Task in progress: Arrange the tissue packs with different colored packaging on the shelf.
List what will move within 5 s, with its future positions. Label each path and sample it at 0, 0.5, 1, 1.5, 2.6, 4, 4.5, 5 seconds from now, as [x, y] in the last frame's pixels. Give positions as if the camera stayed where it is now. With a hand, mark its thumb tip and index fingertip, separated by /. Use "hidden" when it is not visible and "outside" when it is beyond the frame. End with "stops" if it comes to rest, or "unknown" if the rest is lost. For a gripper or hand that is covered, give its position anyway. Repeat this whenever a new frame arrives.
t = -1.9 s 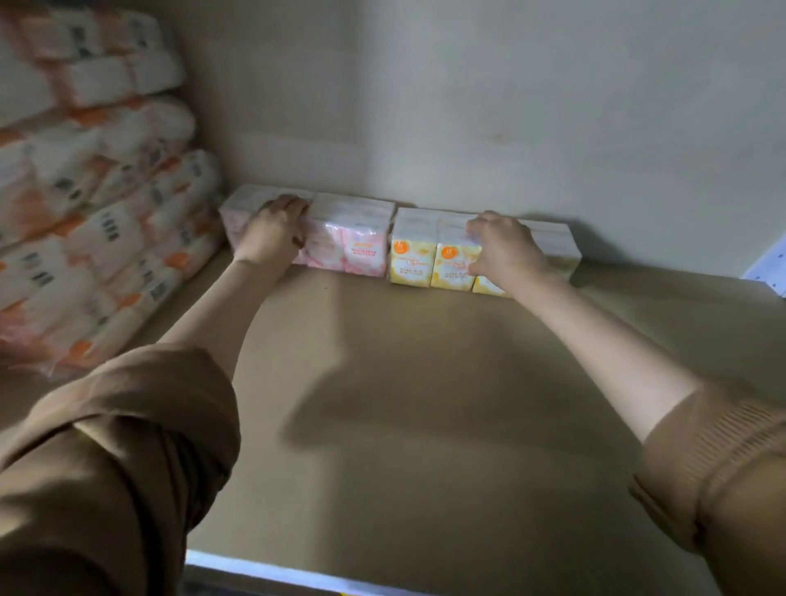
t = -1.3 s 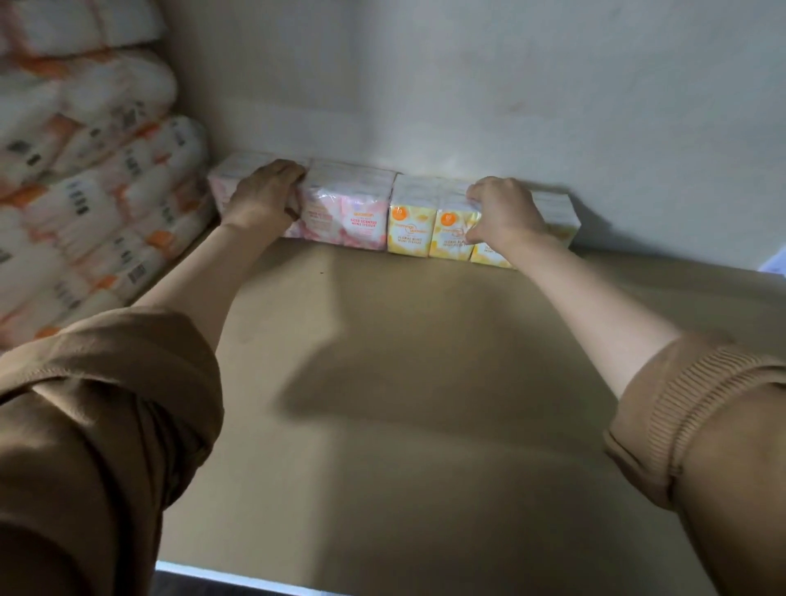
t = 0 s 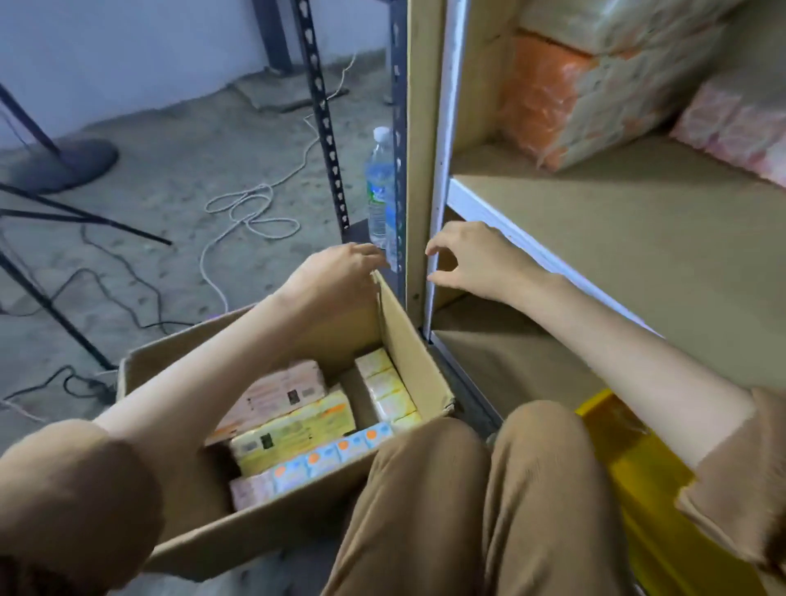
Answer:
pink tissue multipack with orange dots: [264, 398] [264, 398] [257, 398] [260, 407] [248, 419] hidden hidden [727, 225]
blue tissue multipack with orange dots: [332, 456] [332, 456] [332, 456] [328, 461] [337, 415] hidden outside outside
left hand: [374, 281]/[392, 260] [263, 384]/[267, 367] [256, 399]/[242, 389] [253, 386]/[252, 382] [256, 413]/[246, 402] unknown
right hand: [427, 268]/[424, 246] [358, 360]/[358, 353] [362, 408]/[362, 405] [328, 447]/[352, 448] [343, 419]/[358, 414] unknown

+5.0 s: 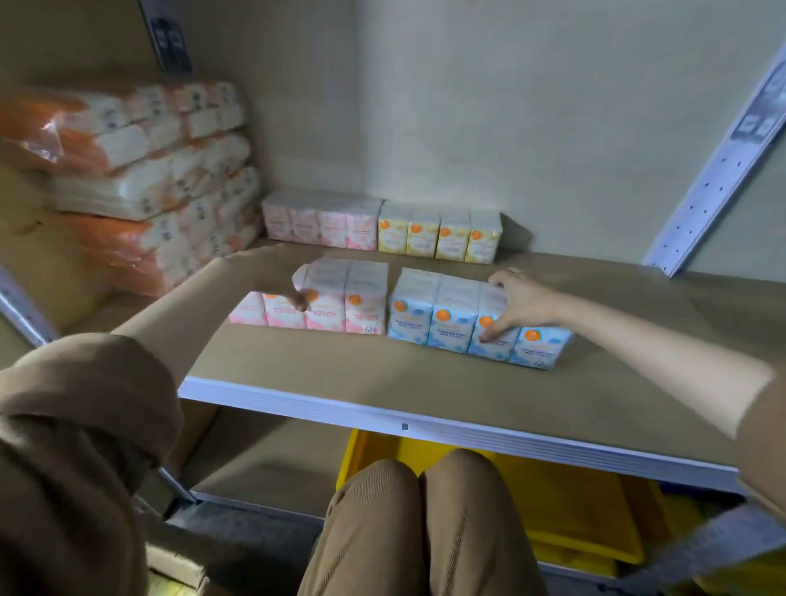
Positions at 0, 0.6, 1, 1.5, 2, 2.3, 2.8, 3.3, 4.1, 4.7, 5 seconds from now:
pink tissue multipack with orange dots: [307, 296] [303, 275] [303, 247] [306, 239] [299, 238] [300, 241] [300, 239] [300, 239] [300, 239] [300, 239] hidden
blue tissue multipack with orange dots: [476, 318] [453, 297] [435, 263] [432, 251] [422, 249] [421, 249] [426, 249] [426, 249] [426, 249] hidden hidden
left hand: [315, 309]/[329, 251] [295, 288]/[305, 248] [297, 261]/[307, 228] [299, 248]/[311, 218] [292, 243]/[304, 214] [302, 249]/[307, 219] [332, 207]/[333, 204] [324, 206]/[326, 201] [263, 248]/[266, 239] outside outside
right hand: [476, 341]/[490, 286] [451, 309]/[446, 271] [435, 276]/[430, 241] [434, 263]/[430, 234] [424, 256]/[418, 230] [410, 254]/[419, 229] [411, 219]/[418, 216] [401, 216]/[402, 215] [316, 245]/[313, 234] [29, 537]/[25, 521] outside

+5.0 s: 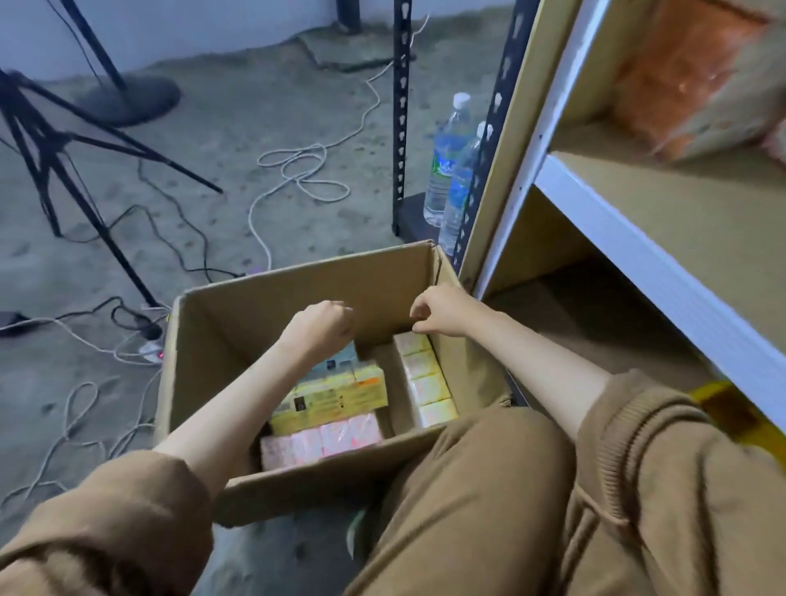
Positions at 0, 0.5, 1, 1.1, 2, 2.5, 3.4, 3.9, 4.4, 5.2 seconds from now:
yellow tissue multipack: [327, 398] [325, 393] [332, 404] [332, 409] [305, 411] [306, 411] [303, 410] [303, 409] [292, 389] [264, 305]
yellow tissue multipack: [425, 379] [425, 379] [413, 382] [406, 385] [400, 383] [388, 383] [412, 379] [412, 375] [373, 330] [495, 248]
left hand: [346, 326]/[338, 330] [312, 371]/[312, 371] [332, 387]/[322, 390] [334, 394]/[320, 392] [318, 402]/[293, 382] [321, 412]/[302, 378] [321, 411]/[303, 380] [321, 412]/[302, 378] [303, 385]/[289, 381] [281, 316]/[293, 285]
right hand: [411, 324]/[409, 313] [408, 360]/[418, 354] [401, 375]/[425, 371] [397, 377]/[417, 373] [389, 375]/[409, 374] [365, 366]/[361, 370] [406, 390]/[394, 373] [401, 401]/[393, 385] [356, 336]/[378, 332] [461, 243]/[487, 237]

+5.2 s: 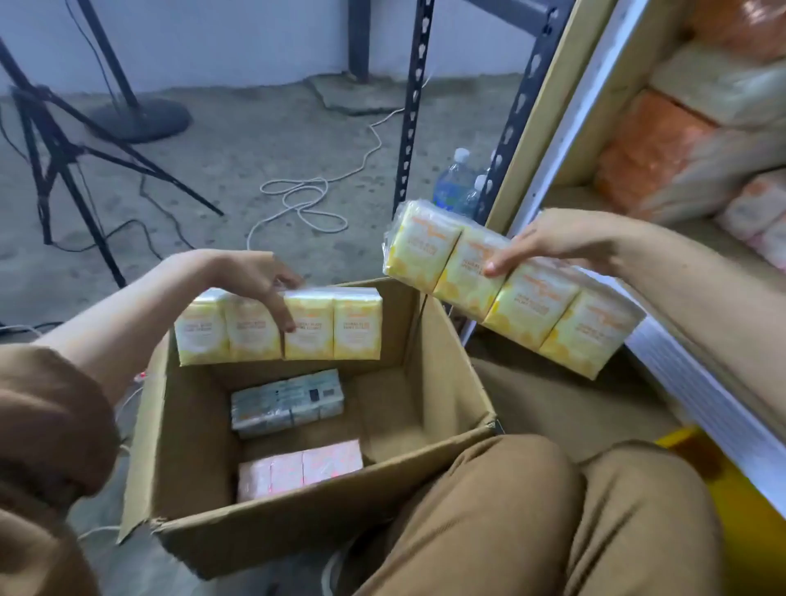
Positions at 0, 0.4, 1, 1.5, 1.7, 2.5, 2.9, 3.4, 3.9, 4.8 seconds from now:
yellow tissue multipack: [280, 324] [450, 314] outside outside outside outside outside outside outside [771, 236]
yellow tissue multipack: [506, 289] outside outside outside outside outside outside outside outside hidden
right hand: [476, 281]/[493, 278] outside outside outside outside outside outside outside outside [433, 357]/[424, 338]

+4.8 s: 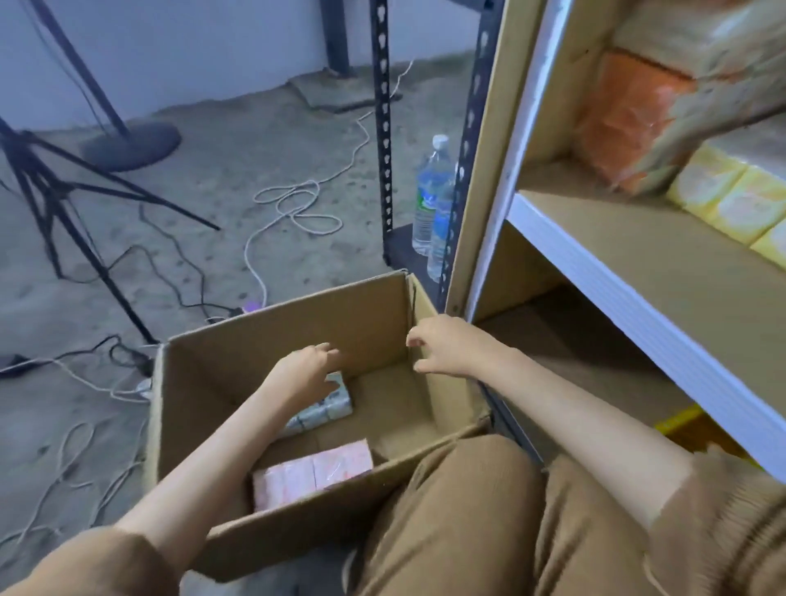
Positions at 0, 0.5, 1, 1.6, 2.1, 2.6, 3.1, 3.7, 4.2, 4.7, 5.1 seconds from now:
blue tissue multipack: [313, 408] [313, 408] [296, 410] [297, 409] [296, 410] [295, 422] [301, 451] [285, 408] [329, 304] [629, 263] [749, 272]
pink rose-scented tissue multipack: [313, 476] [313, 476] [313, 476] [345, 453] [336, 456] [379, 391] [375, 362] [397, 330] [611, 312] outside outside
left hand: [336, 381]/[341, 355] [282, 418]/[279, 402] [305, 425]/[293, 395] [300, 423]/[293, 394] [298, 425]/[291, 393] [299, 436]/[294, 404] [285, 447]/[301, 451] [266, 394]/[289, 396] [305, 300]/[342, 288] [640, 270]/[677, 227] [748, 274]/outside
right hand: [412, 359]/[404, 340] [370, 412]/[365, 407] [347, 456]/[352, 441] [362, 465]/[371, 442] [347, 463]/[357, 455] [380, 397]/[398, 390] [380, 369]/[397, 369] [402, 340]/[428, 340] [650, 374]/[661, 326] unknown

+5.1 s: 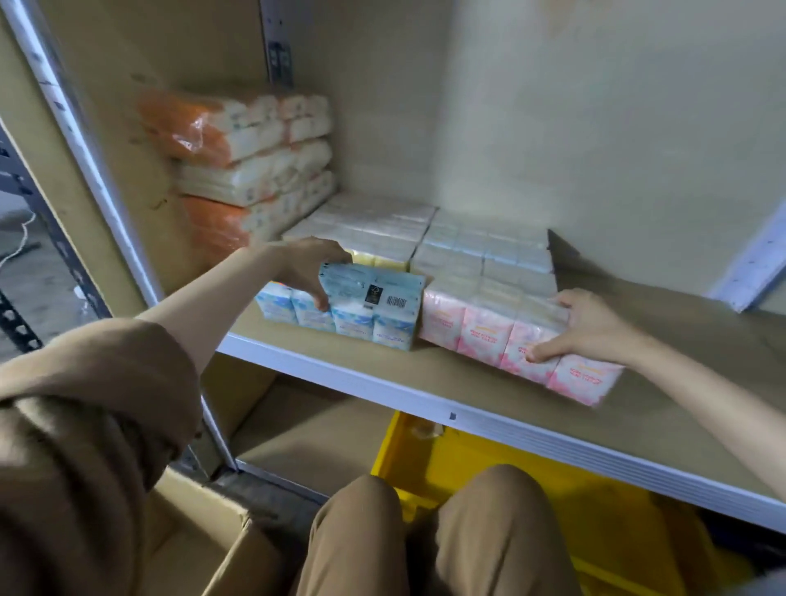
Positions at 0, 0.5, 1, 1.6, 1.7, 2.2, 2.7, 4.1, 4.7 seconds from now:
blue tissue multipack: [340, 304] [348, 294] [344, 291] [346, 290] [346, 289] [343, 281] [352, 243] [330, 281] [326, 279]
pink rose-scented tissue multipack: [518, 337] [507, 330] [508, 332] [513, 333] [517, 334] [516, 334] [516, 334] [490, 323] [471, 317]
left hand: [329, 309]/[351, 257] [335, 291]/[359, 257] [346, 295]/[376, 251] [391, 312]/[388, 315] [369, 329]/[390, 321] [337, 309]/[360, 312] [331, 196]/[316, 163] [317, 288]/[337, 261] [313, 287]/[333, 258]
right hand: [527, 360]/[541, 311] [519, 358]/[526, 294] [509, 354]/[520, 284] [514, 335]/[506, 303] [517, 336]/[509, 304] [520, 334]/[516, 313] [514, 336]/[515, 313] [477, 326]/[488, 308] [460, 319]/[467, 304]

